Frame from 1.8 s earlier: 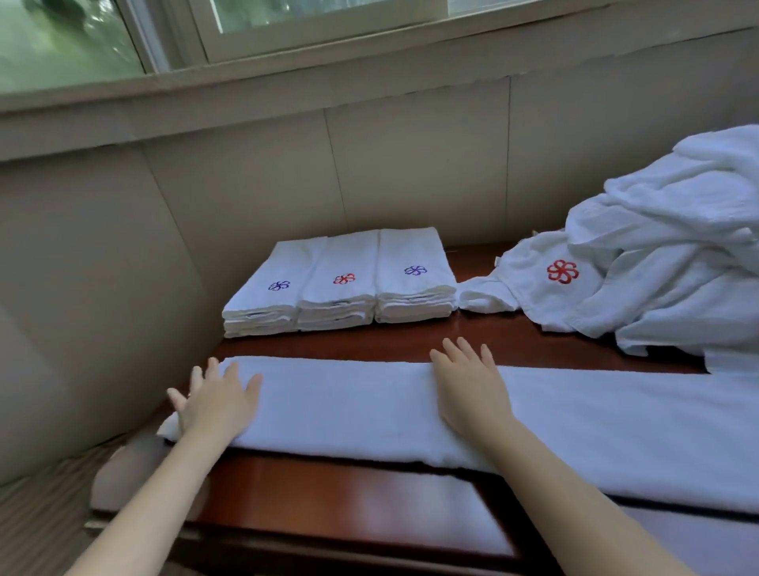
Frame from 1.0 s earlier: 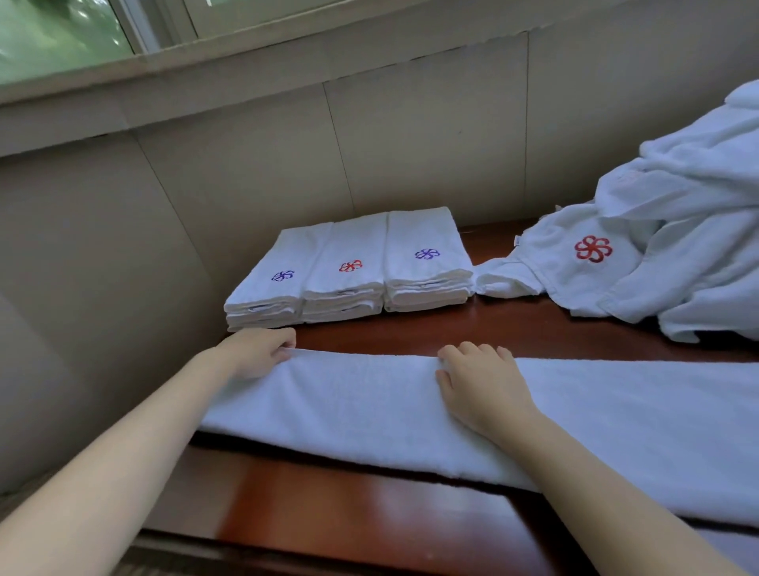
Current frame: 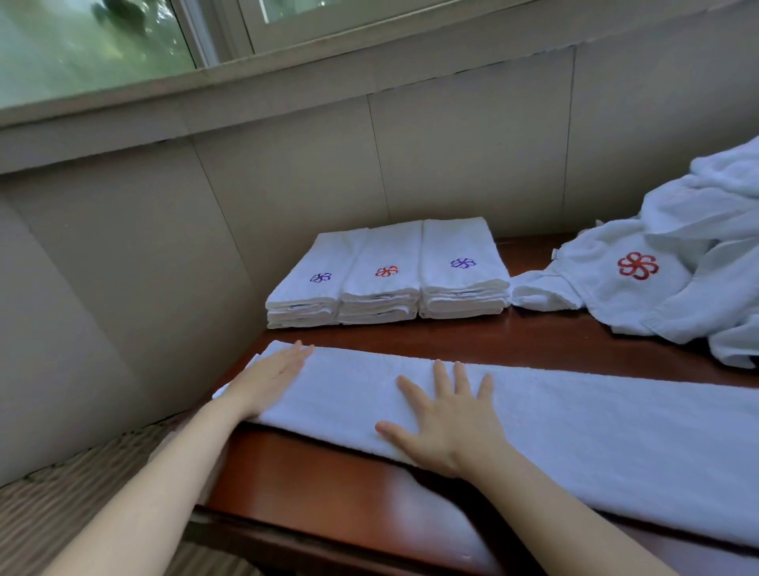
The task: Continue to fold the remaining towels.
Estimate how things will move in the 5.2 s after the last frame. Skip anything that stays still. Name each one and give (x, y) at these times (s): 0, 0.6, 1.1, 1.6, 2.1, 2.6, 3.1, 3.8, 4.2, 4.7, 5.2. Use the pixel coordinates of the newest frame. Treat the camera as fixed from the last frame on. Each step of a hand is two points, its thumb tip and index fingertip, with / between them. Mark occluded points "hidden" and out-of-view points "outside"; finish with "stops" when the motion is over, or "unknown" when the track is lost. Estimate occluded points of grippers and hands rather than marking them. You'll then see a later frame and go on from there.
white towel with red flower: (498, 425) (511, 420) (623, 437) (687, 439) (679, 442) (677, 441) (590, 465) (490, 325) (328, 260) stops
left hand: (300, 362)/(310, 348) (270, 364)/(261, 355) (445, 400)/(465, 376) (553, 402)/(487, 369) (572, 392)/(539, 336) (583, 412)/(510, 360) (537, 384)/(490, 348) (451, 250)/(443, 198) (311, 246)/(309, 256) (302, 272)/(300, 276) (300, 278)/(284, 269)
right hand: (382, 421)/(401, 372) (399, 387)/(408, 359) (594, 374)/(573, 358) outside outside outside (677, 449)/(707, 436) (530, 253)/(518, 199) (360, 242)/(362, 243) (342, 245)/(362, 236) (352, 240)/(350, 222)

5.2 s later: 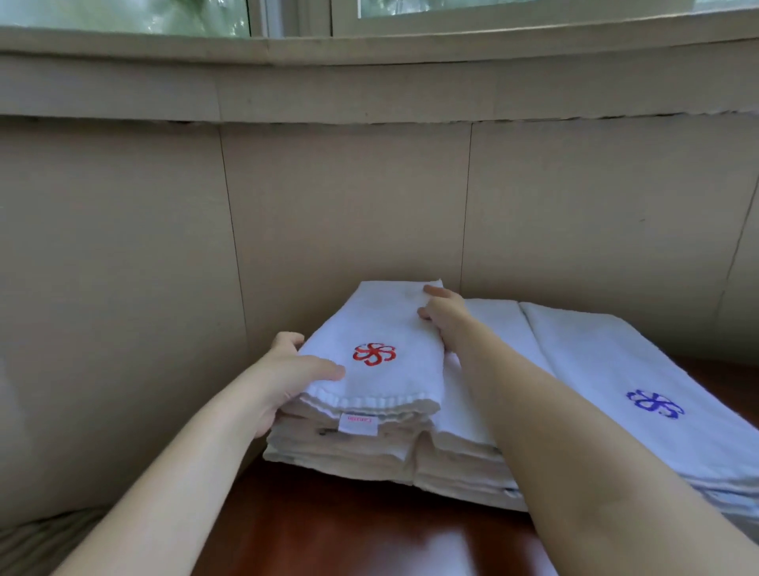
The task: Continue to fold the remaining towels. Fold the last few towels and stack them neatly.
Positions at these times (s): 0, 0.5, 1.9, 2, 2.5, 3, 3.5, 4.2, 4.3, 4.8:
white towel with red flower: (377, 344) (381, 344) hidden hidden (397, 343) stops
left hand: (345, 368)/(315, 343) (316, 359)/(321, 335) outside outside outside outside outside outside outside (646, 478)/(590, 475)
right hand: (422, 313)/(419, 286) (387, 327)/(402, 322) unknown

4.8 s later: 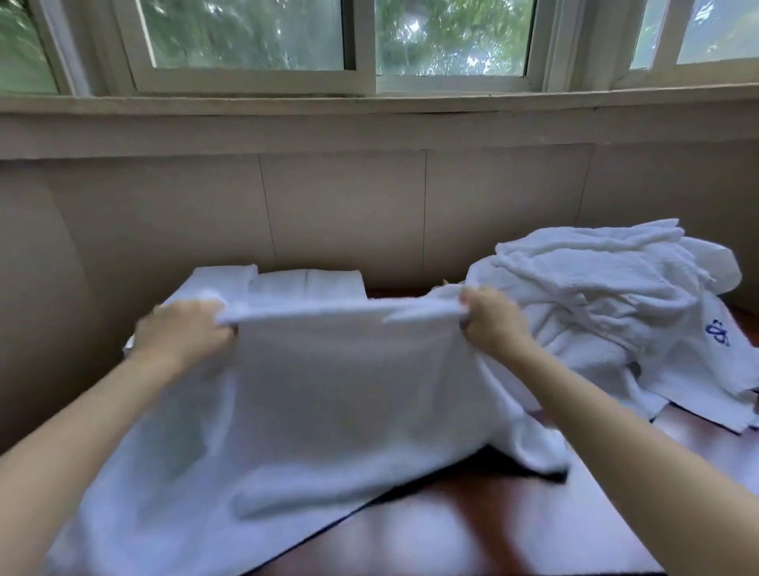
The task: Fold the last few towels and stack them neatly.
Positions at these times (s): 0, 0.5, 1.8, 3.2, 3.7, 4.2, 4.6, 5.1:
white towel with red flower: (308, 416) (346, 481) (331, 475) (349, 498) (363, 503) (395, 485) (411, 482) (402, 483)
left hand: (226, 325)/(215, 328) (169, 555)/(182, 500) (168, 397)/(164, 398) outside/(6, 550) (368, 429)/(365, 417) (537, 487)/(519, 430) (507, 393)/(521, 392) (563, 519)/(566, 471)
right hand: (472, 311)/(466, 305) (550, 524)/(534, 490) (464, 351)/(464, 343) (405, 471)/(373, 439) (559, 447)/(538, 416) (557, 415)/(569, 420) (558, 398)/(564, 392) (570, 403)/(589, 406)

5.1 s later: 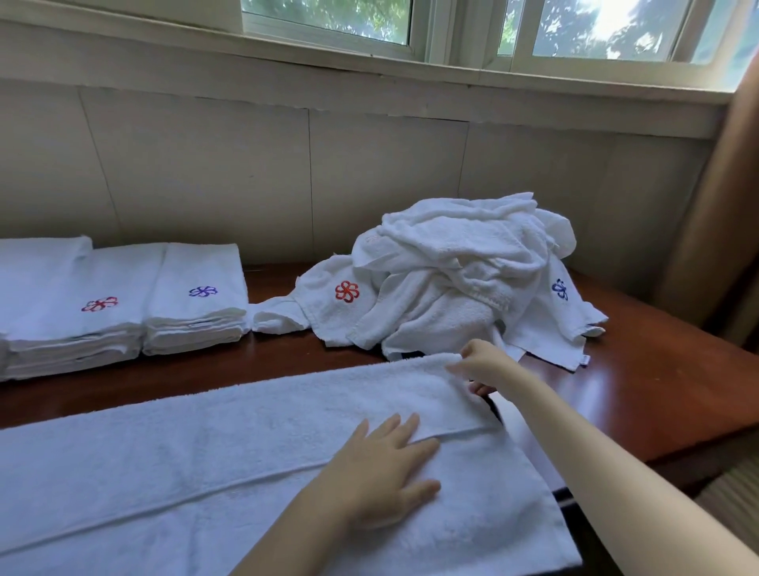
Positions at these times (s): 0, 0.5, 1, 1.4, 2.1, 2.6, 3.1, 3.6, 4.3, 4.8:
white towel with red flower: (273, 475) (238, 489) (195, 482) (162, 487) (177, 479) (200, 500) (155, 434) (189, 415) (232, 444) (250, 436)
left hand: (435, 477)/(439, 429) (384, 425)/(370, 400) (37, 436)/(27, 405) (28, 422)/(19, 394) outside outside outside outside (252, 405)/(255, 382) (235, 370)/(243, 380)
right hand: (446, 364)/(462, 364) (388, 358)/(393, 340) (294, 382)/(306, 357) (198, 396)/(208, 366) (187, 392)/(206, 366) outside (187, 373)/(209, 380) (211, 364)/(239, 365) (485, 423)/(485, 418) (500, 396)/(494, 386)

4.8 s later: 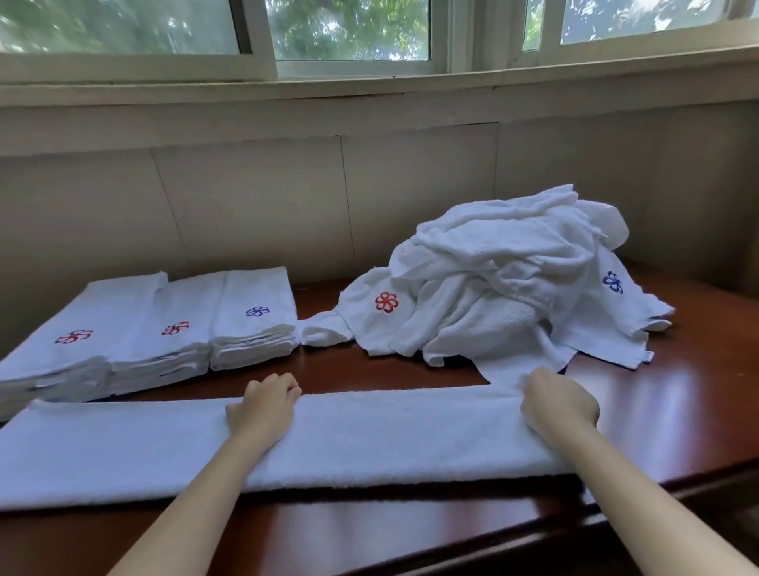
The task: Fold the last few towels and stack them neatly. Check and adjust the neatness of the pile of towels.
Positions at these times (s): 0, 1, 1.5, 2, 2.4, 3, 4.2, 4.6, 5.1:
white towel with red flower: (302, 442) (324, 435) (347, 427) (400, 415) (416, 423) (427, 419) (346, 442) (360, 457) (337, 460)
left hand: (287, 381)/(294, 391) outside (199, 470)/(224, 424) (302, 417)/(288, 378) (331, 404)/(277, 412) (309, 401)/(291, 414) (243, 442)/(225, 451) (258, 478)/(261, 472) (247, 485)/(246, 464)
right hand: (548, 398)/(541, 389) (250, 418)/(253, 398) (280, 342)/(261, 381) (490, 360)/(501, 377) (543, 396)/(542, 411) (338, 454)/(355, 387) (442, 371)/(450, 367) (461, 364)/(464, 372) (383, 400)/(382, 361)

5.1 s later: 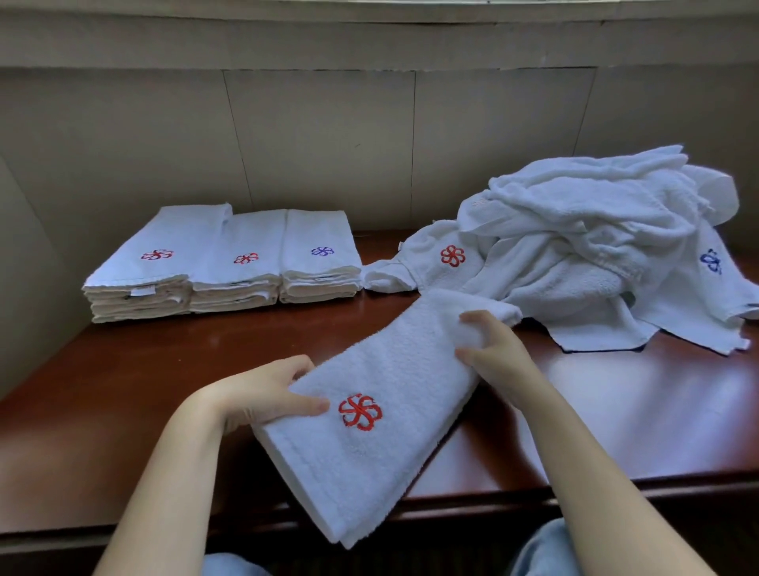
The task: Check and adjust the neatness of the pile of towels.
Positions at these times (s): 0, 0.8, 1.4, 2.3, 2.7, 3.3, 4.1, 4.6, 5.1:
white towel with red flower: (385, 401) (261, 254) (255, 256) (243, 243) stops
white towel with red flower: hidden hidden hidden (568, 198) (577, 200) (585, 230) (343, 406) (358, 403) (407, 374)
left hand: (331, 407)/(327, 389) (203, 255)/(207, 246) (204, 281)/(199, 257) (516, 223)/(531, 192) (527, 219)/(538, 223) (469, 267)/(474, 270) (242, 381)/(228, 362) (369, 382)/(354, 353) (366, 359)/(360, 330)
right hand: (455, 349)/(456, 312) (262, 234)/(276, 235) (262, 260)/(269, 254) (614, 220)/(610, 189) (606, 234)/(600, 235) (546, 272)/(592, 271) (479, 390)/(486, 358) (566, 320)/(559, 327) (539, 298)/(562, 283)

